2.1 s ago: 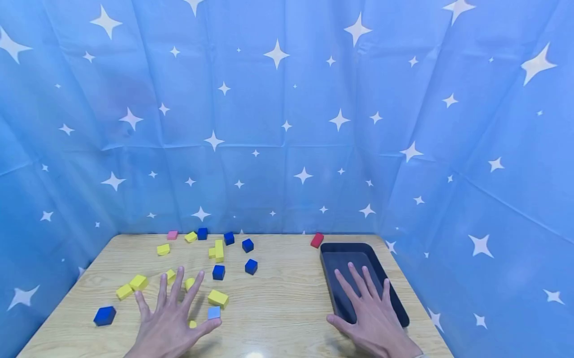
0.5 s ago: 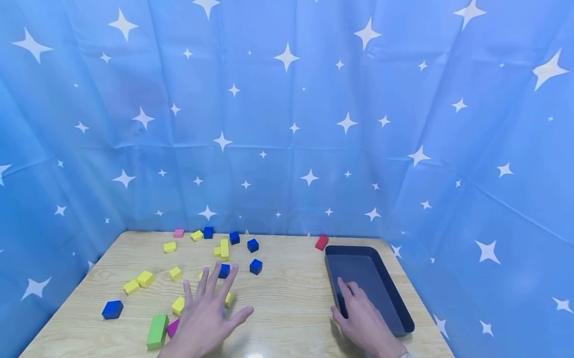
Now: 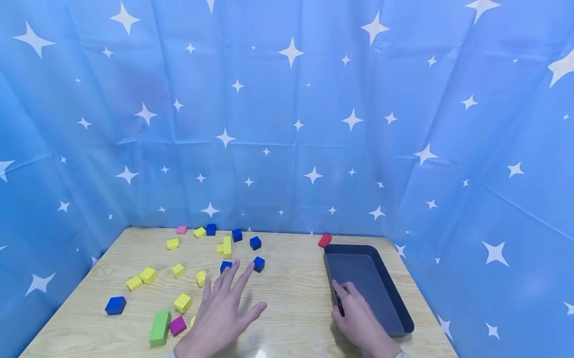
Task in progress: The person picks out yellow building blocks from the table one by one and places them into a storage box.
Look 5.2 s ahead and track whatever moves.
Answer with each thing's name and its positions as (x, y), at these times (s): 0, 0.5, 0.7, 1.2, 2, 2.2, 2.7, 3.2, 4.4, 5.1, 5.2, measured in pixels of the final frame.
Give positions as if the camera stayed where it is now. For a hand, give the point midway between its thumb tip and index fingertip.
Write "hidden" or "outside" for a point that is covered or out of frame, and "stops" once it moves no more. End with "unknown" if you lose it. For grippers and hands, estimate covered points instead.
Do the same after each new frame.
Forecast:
dark gray rectangular tray: (366, 286) (357, 288) (353, 289) (340, 289) (324, 289) (322, 290) (312, 294) (301, 296) (292, 298) stops
left hand: (268, 283) (280, 283) (284, 284) (293, 288) (300, 294) (297, 295) (287, 295) (277, 298) (267, 300) (256, 268) (252, 261)
right hand: (341, 294) (331, 298) (325, 299) (312, 300) (294, 301) (298, 297) (337, 274) (336, 285) (327, 286) stops

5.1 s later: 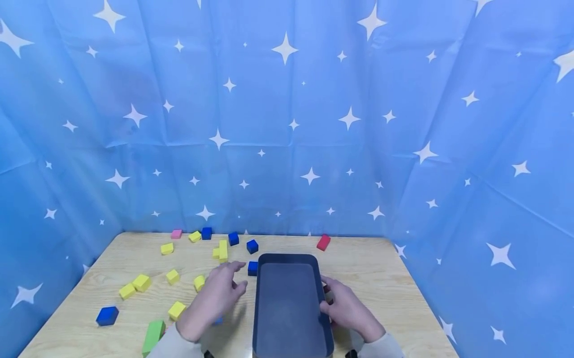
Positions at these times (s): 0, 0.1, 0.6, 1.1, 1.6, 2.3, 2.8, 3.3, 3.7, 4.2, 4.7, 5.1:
long yellow block: (223, 251) (223, 251) (223, 251) (227, 250) (226, 250) (226, 249) (229, 253) (244, 263) (261, 279) (274, 302) (274, 309) (274, 312)
left hand: (252, 274) (248, 266) (236, 249) (234, 249) (233, 254) (235, 251) (238, 252) (253, 264) (272, 279) (286, 304) (290, 309) (279, 301)

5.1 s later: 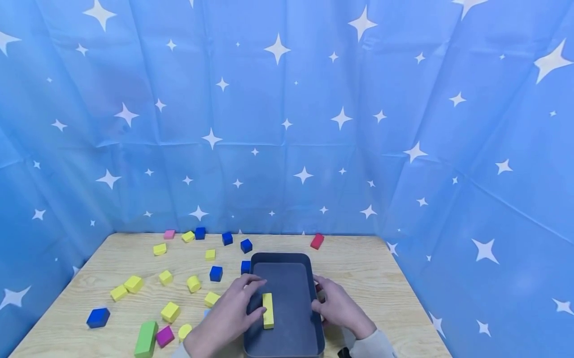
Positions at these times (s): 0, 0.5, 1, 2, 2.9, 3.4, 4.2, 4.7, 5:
medium yellow rectangular block: (213, 299) (213, 299) (213, 299) (218, 299) (218, 299) (222, 295) (237, 294) (249, 301) (252, 306)
left hand: (273, 299) (253, 291) (238, 295) (231, 301) (231, 302) (235, 297) (251, 295) (263, 304) (266, 309)

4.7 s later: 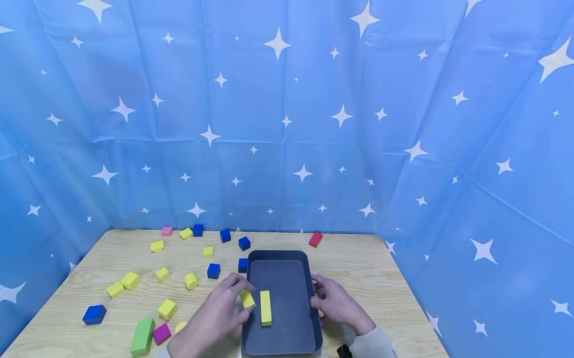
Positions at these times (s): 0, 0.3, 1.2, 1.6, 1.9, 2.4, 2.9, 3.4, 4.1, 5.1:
medium yellow rectangular block: (247, 299) (250, 304) (254, 311) stops
left hand: (260, 302) (264, 307) (267, 314) (265, 308) (256, 293) (238, 281) (223, 276) (210, 276) (204, 281) (203, 283)

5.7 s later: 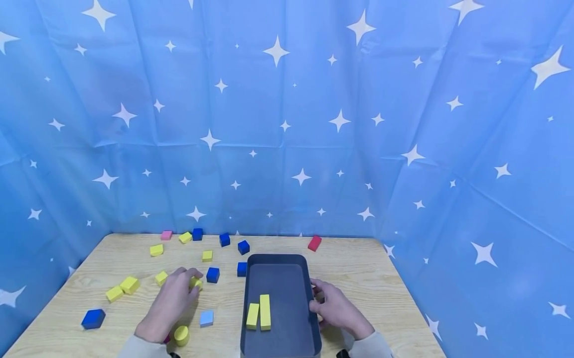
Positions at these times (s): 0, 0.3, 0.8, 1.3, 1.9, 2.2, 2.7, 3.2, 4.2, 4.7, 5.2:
yellow cylinder block: (196, 283) (203, 283) (218, 283) (237, 279) (253, 280) stops
left hand: (207, 284) (213, 283) (229, 284) (248, 281) (264, 281) (265, 283) (265, 285) (264, 284) (221, 288) (191, 302) (179, 312)

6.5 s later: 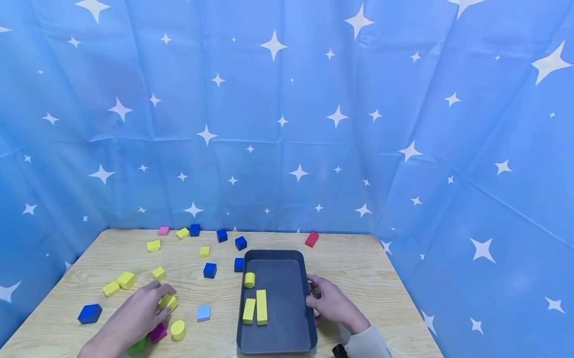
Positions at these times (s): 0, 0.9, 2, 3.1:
yellow cube block: (168, 302) (178, 290) (216, 284) (267, 301)
left hand: (181, 305) (190, 293) (227, 287) (280, 303)

